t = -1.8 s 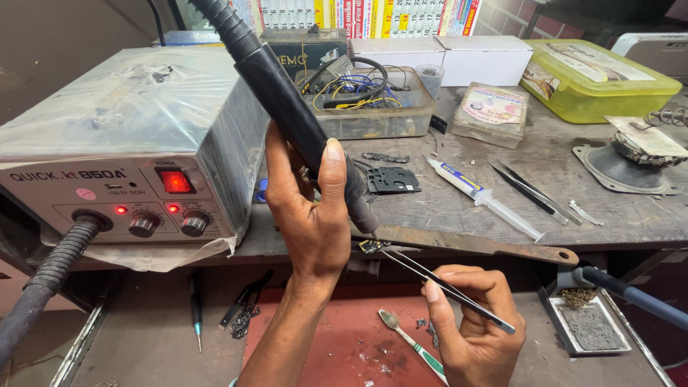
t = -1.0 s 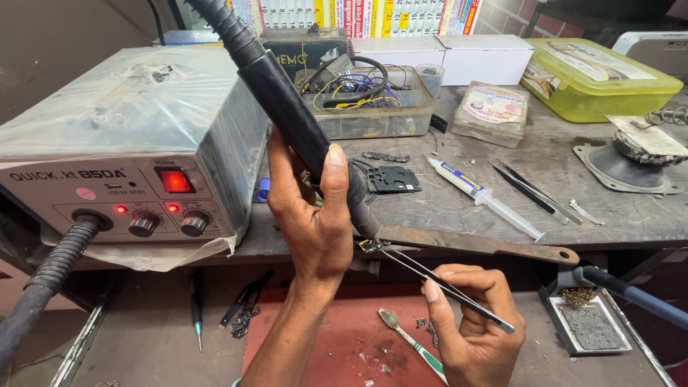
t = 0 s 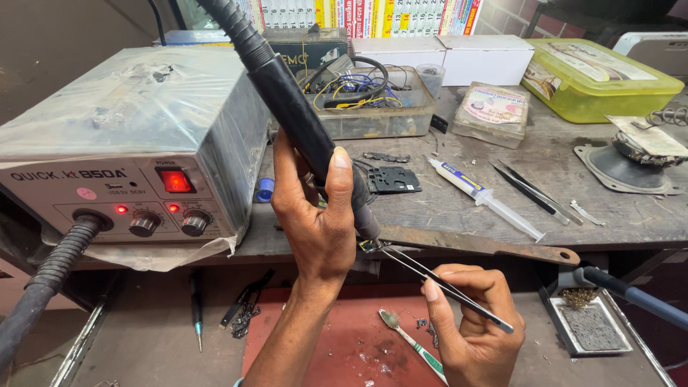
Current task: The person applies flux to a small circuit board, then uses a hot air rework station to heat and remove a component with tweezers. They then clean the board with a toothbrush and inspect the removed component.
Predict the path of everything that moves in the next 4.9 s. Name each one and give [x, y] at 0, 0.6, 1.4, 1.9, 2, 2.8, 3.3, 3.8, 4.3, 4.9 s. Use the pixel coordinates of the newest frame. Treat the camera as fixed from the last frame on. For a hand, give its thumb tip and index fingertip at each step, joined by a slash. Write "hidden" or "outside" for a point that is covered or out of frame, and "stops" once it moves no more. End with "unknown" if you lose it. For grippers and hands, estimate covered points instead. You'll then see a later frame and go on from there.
black hot air gun handpiece: [304, 128] [298, 126] [278, 119] [284, 121] [285, 121] [291, 122] [291, 121] [293, 123] [291, 121] [298, 124]
left hand: [341, 153]/[306, 110] [335, 157]/[300, 111] [317, 145]/[287, 104] [324, 145]/[291, 108] [326, 146]/[290, 103] [332, 146]/[302, 112] [331, 149]/[296, 106] [332, 150]/[298, 109] stops

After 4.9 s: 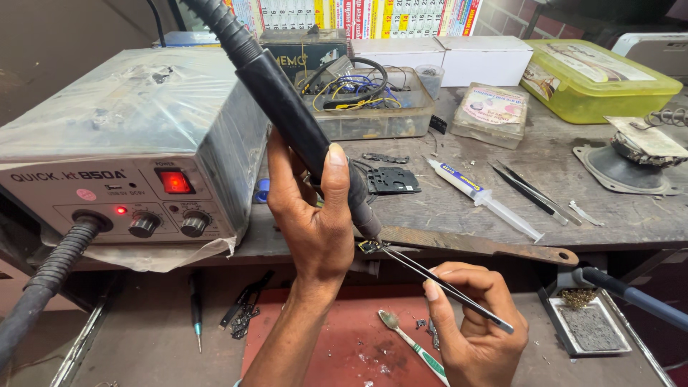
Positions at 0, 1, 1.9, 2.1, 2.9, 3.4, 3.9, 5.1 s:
left hand: [336, 151]/[297, 107] [341, 152]/[307, 112] [339, 155]/[304, 113] [341, 152]/[312, 115] [339, 154]/[306, 114] stops

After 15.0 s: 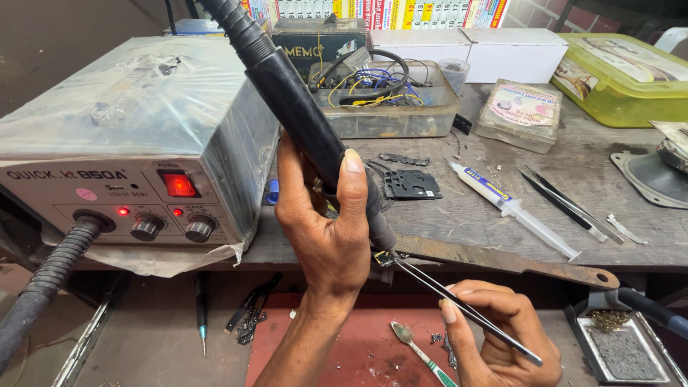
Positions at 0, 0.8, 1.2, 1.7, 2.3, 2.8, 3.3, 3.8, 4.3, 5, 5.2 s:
black hot air gun handpiece: [310, 130] [311, 130] [313, 130] [315, 130] [310, 128] [297, 138] [261, 183] [208, 237] [184, 280] [158, 311] [159, 314]
long metal tweezers: [468, 309] [468, 309] [473, 309] [477, 310] [485, 314] [488, 321] [490, 330] [496, 343] [491, 349] [488, 353] [486, 354]
left hand: [351, 158]/[311, 110] [354, 157]/[312, 109] [355, 159]/[322, 115] [358, 157]/[325, 118] [353, 157]/[316, 114] [343, 167]/[303, 121] [307, 200]/[251, 140] [255, 246]/[197, 195] [210, 282]/[174, 239] [182, 303]/[156, 276] [183, 305]/[174, 276]
right hand: [452, 303]/[466, 292] [452, 302]/[467, 291] [455, 302]/[473, 292] [460, 301]/[476, 292] [469, 309]/[488, 300] [470, 313]/[492, 304] [474, 323]/[493, 313] [476, 333]/[499, 325] [472, 341]/[494, 334] [470, 348]/[489, 339] [469, 347]/[488, 338]

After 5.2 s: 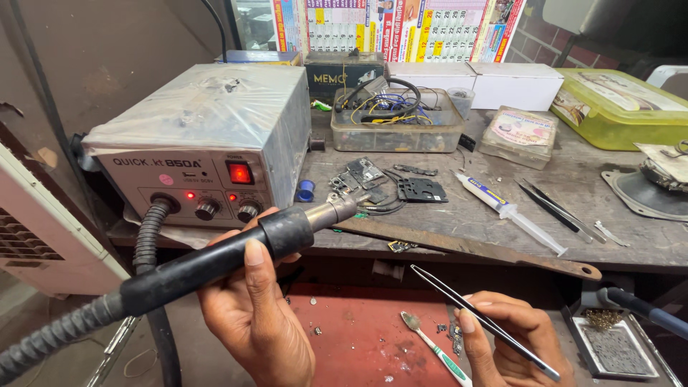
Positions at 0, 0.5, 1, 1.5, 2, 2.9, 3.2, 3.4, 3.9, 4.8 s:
black hot air gun handpiece: [237, 254] [245, 269] [208, 256] [170, 233] [75, 200] [38, 142] [50, 137] [44, 144] [58, 141] [77, 135]
long metal tweezers: [484, 320] [479, 317] [482, 319] [445, 305] [369, 295] [336, 286] [325, 277] [327, 275] [339, 278] [341, 271]
left hand: [255, 247]/[246, 230] [270, 261]/[251, 240] [189, 267]/[204, 222] [138, 253]/[167, 203] [38, 221]/[55, 181] [13, 155]/[29, 160] [23, 151]/[36, 156] [10, 162]/[33, 160] [40, 162]/[50, 170] [64, 153]/[65, 172]
right hand: [470, 316]/[486, 307] [466, 312]/[481, 304] [468, 313]/[486, 305] [429, 301]/[448, 290] [352, 292]/[370, 279] [324, 283]/[336, 270] [310, 270]/[324, 258] [312, 269]/[324, 256] [321, 269]/[336, 259] [326, 263]/[342, 253]

